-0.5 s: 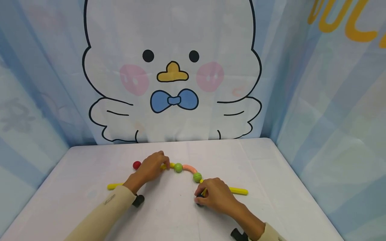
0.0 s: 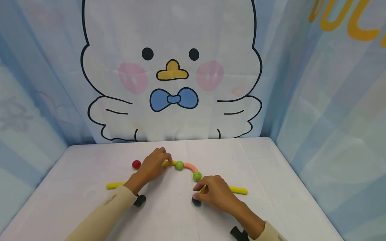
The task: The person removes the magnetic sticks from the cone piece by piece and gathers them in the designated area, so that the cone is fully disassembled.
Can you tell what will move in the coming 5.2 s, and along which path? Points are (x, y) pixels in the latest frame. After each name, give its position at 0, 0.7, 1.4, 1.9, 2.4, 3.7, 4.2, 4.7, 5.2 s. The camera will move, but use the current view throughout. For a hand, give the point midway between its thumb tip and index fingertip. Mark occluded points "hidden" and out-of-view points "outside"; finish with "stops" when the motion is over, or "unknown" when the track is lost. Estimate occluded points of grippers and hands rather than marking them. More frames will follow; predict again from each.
dark blue magnetic ball: (197, 200) (196, 199) (196, 199) (184, 193) (159, 180) (123, 163) (120, 162) stops
left hand: (172, 166) (193, 192) (201, 199) (189, 194) (165, 181) (128, 164) (125, 163) (126, 162) (148, 161)
right hand: (195, 193) (201, 184) stops

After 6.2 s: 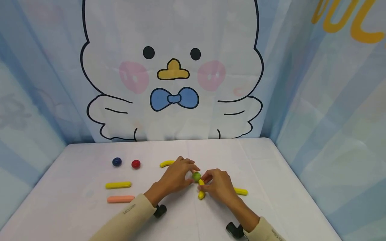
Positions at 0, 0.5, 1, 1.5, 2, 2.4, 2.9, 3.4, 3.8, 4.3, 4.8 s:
curved yellow magnetic stick: (203, 189) (203, 191) (208, 195) (217, 192) (228, 199) (236, 207) (237, 209) (237, 210) (237, 209) (235, 202) (232, 194)
green magnetic ball: (197, 176) (196, 177) (196, 177) (196, 177) (196, 177) (194, 178) (191, 179) (188, 181) stops
straight yellow magnetic stick: (240, 191) (240, 191) (240, 191) (240, 191) (240, 191) (240, 191) (240, 191) (233, 191) (233, 187) (232, 179) (231, 173)
left hand: (198, 176) (198, 175) (198, 175) (198, 175) (198, 176) (196, 177) (195, 180) (194, 182) stops
right hand: (201, 183) (201, 185) (205, 191) (214, 189) (225, 194) (233, 201) (233, 203) (233, 199) (233, 196) (231, 191) (229, 184)

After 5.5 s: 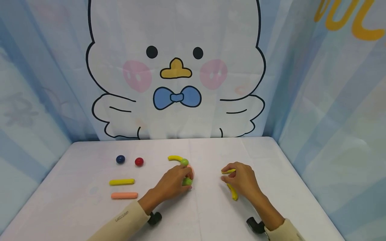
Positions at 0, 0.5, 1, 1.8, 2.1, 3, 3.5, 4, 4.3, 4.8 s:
green magnetic ball: (188, 181) (187, 182) (187, 183) (178, 184) (169, 182) (137, 172) (123, 168) (119, 169) stops
left hand: (193, 183) (192, 182) (191, 183) (183, 185) (174, 182) (141, 172) (128, 169) (123, 170) (124, 171) (126, 167)
right hand: (223, 174) (204, 173) (192, 169) (190, 170) stops

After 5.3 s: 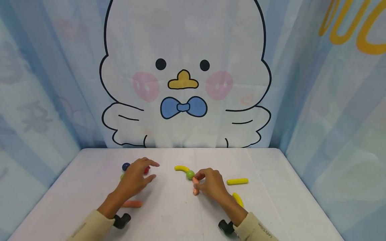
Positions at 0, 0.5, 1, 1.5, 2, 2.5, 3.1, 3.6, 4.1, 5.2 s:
curved peach magnetic stick: (196, 186) (196, 186) (195, 185) (195, 185) (196, 186) (200, 187) (214, 186) (229, 189) (243, 194) (248, 200)
left hand: (159, 170) (185, 174) (192, 173) stops
right hand: (195, 181) (195, 181) (195, 181) (195, 181) (196, 181) (199, 182) (213, 182) (226, 183) (240, 188) (240, 187)

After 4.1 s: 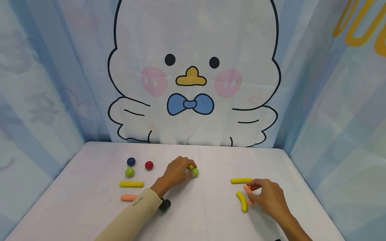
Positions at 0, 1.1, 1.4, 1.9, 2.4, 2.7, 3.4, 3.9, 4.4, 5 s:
curved peach magnetic stick: (250, 193) (255, 200) stops
green magnetic ball: (195, 172) (188, 174) (185, 173) (188, 176) (190, 179) (190, 180) (184, 181) (164, 177) (148, 174) (145, 174)
curved yellow magnetic stick: (191, 167) (191, 168) (191, 167) (195, 170) (198, 174) (197, 175) (198, 176) (198, 176) (198, 177) (202, 182)
left hand: (196, 171) (195, 173) (191, 173) (194, 177) (196, 180) (196, 181) (189, 181) (169, 177) (153, 173) (150, 173)
right hand: (245, 187) (245, 187) (232, 183) (210, 176) (199, 169) (197, 169) (197, 170) (197, 171) (198, 172) (201, 179)

